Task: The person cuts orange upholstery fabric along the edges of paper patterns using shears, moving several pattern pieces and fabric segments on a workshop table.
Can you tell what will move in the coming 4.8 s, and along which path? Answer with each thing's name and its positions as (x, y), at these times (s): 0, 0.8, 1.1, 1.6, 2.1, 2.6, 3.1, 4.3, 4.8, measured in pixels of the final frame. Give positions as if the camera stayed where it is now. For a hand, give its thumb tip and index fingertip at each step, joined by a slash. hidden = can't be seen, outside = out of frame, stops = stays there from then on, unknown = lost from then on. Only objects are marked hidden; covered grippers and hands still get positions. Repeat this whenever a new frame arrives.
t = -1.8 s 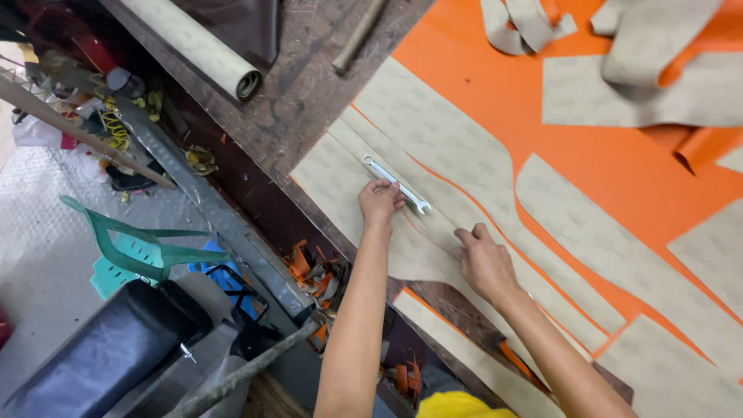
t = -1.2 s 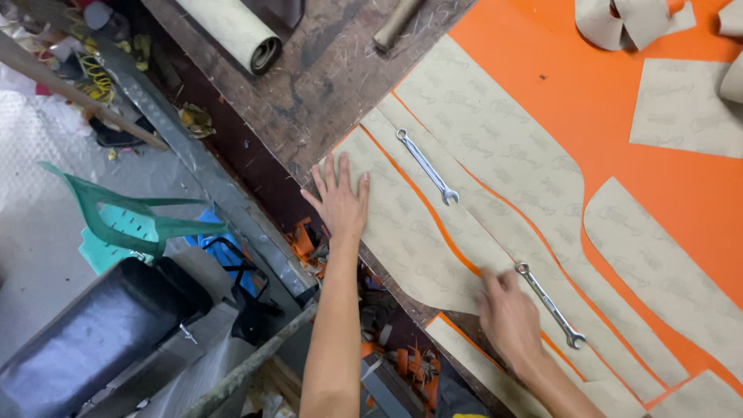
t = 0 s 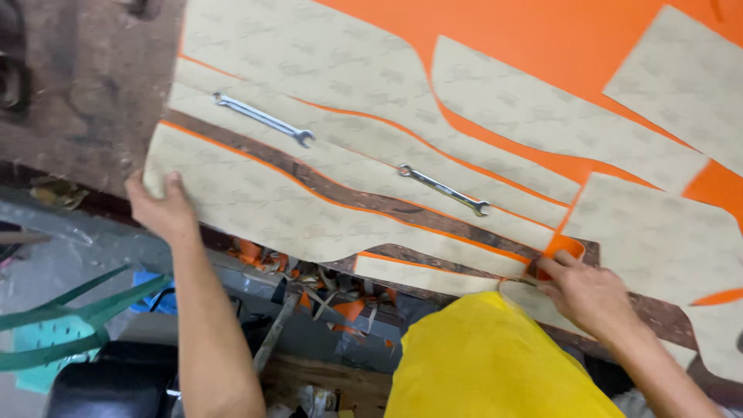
wide curved beige and orange fabric panel: (284, 209) (415, 220) stops
long narrow beige and orange fabric piece: (464, 282) (464, 282) (421, 277) (558, 282) (591, 322) (575, 344) (578, 268) stops
left hand: (178, 176)/(147, 171) (440, 257)/(402, 237) (406, 290)/(374, 277) (703, 397)/(698, 367) (543, 342)/(533, 326) (526, 331)/(518, 313) (519, 307)/(513, 289) (516, 257)/(477, 246) (531, 255)/(473, 238)
right hand: (543, 289)/(546, 267) outside outside outside outside outside outside unknown

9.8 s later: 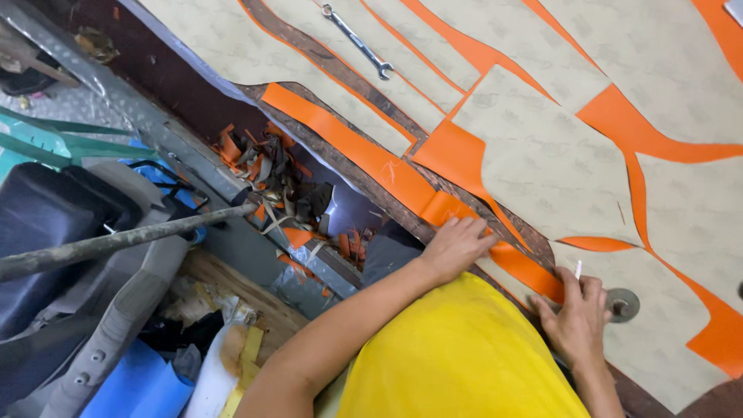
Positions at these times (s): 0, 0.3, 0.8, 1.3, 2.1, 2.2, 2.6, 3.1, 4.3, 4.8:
long narrow beige and orange fabric piece: (435, 207) (454, 215) (427, 229) (507, 289) outside outside outside outside outside outside
left hand: (486, 257)/(499, 236) (447, 216)/(455, 200) (393, 215)/(418, 193) (418, 229)/(453, 198) (456, 339)/(476, 324) (448, 331)/(475, 311) (454, 315)/(497, 277) (619, 364)/(665, 323) outside outside
right hand: (534, 301)/(558, 269) (546, 302)/(554, 284) (495, 289)/(512, 263) (475, 271)/(498, 233) (695, 397)/(732, 378) (675, 401)/(702, 386) (601, 374)/(609, 353) outside outside outside

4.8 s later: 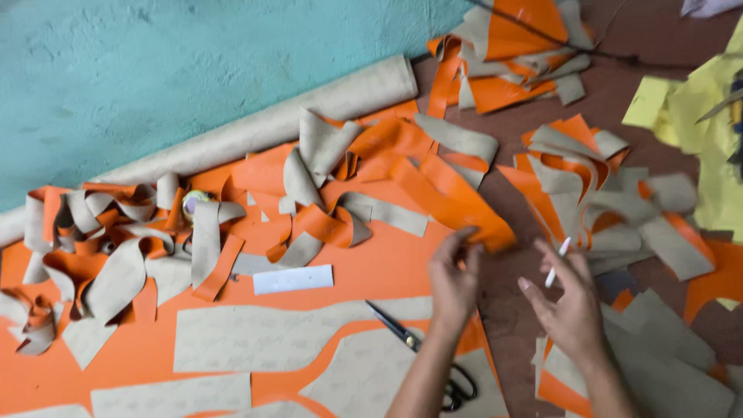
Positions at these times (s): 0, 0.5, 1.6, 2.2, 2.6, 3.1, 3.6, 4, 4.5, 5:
thin orange fabric strip with beige backing: (462, 209) (541, 242) (605, 149) (605, 149) (585, 134) (605, 271) (626, 302) (660, 339) (682, 343) hidden
left hand: (476, 247)/(472, 231) (533, 269)/(519, 209) (492, 247)/(499, 227) (441, 236)/(451, 220) (448, 249)/(462, 234) (556, 297)/(561, 296) (563, 316)/(556, 316) (607, 328)/(597, 323) (675, 312)/(670, 261) unknown
right hand: (520, 282)/(535, 243) (587, 274)/(560, 251) (585, 301)/(570, 289) (520, 253)/(524, 244) (584, 172)/(604, 146) (550, 381)/(563, 342) (735, 391)/outside (675, 400)/(679, 342) (682, 375)/(738, 337) (687, 384)/(708, 360)

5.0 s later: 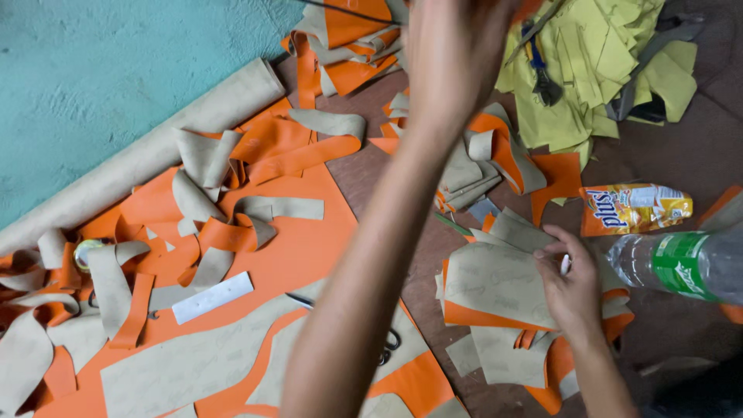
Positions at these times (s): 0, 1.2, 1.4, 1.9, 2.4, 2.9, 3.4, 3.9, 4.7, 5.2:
thin orange fabric strip with beige backing: hidden (409, 30) (467, 82) (466, 54) hidden hidden hidden hidden hidden hidden
bundle of folded orange and beige strips: (464, 157) (404, 113) (412, 93) (411, 59) outside (372, 4) hidden hidden hidden hidden
pointed orange fabric piece with beige backing: (499, 287) (499, 287) (499, 287) (499, 287) (499, 287) (499, 287) (499, 287) (488, 336) (490, 326) (418, 275)
right hand: (535, 255)/(546, 229) (462, 72)/(444, 45) (449, 147)/(445, 133) (440, 142)/(436, 106) (396, 29)/(403, 4) (424, 31)/(432, 4) (570, 343)/(584, 325) outside outside (634, 407)/(655, 383)

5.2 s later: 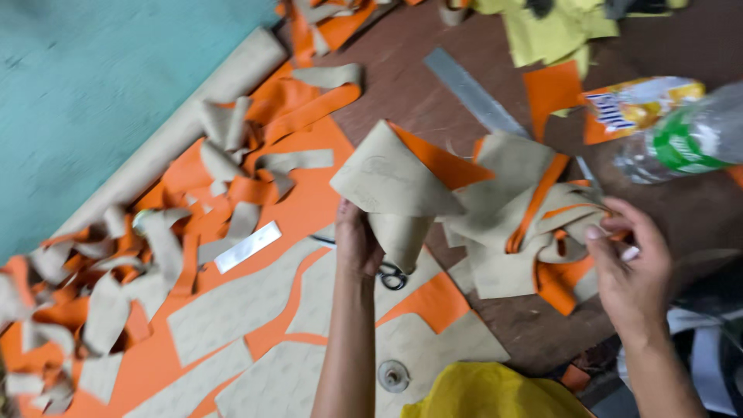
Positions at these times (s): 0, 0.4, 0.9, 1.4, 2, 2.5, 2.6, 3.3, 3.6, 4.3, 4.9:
pointed orange fabric piece with beige backing: (401, 186) (359, 182) (408, 210) (388, 231) (399, 265) (414, 287) (412, 293) (388, 258) (393, 160) (518, 226) (525, 257)
folded stack of beige and orange panels: (511, 186) (491, 161) (499, 161) (499, 161) (499, 161) (499, 161) (499, 161) (499, 161) (526, 177) (473, 201) (473, 201)
left hand: (362, 193)/(368, 176) (324, 195)/(330, 179) (367, 214)/(371, 198) (347, 252)/(354, 240) (363, 291)/(326, 256) (337, 278)/(327, 257) (338, 281)/(329, 259) (383, 261)/(371, 243) (394, 185)/(372, 156) (507, 239)/(507, 217) (536, 279)/(500, 212)
right hand: (587, 232)/(603, 208) (488, 228)/(491, 190) (459, 240)/(460, 183) (445, 245)/(438, 245) (508, 320)/(497, 303) (582, 356)/(568, 344) (574, 353)/(551, 338) (440, 268)/(429, 231) (522, 229)/(519, 213) (552, 207)/(550, 184) (586, 262)/(615, 243)

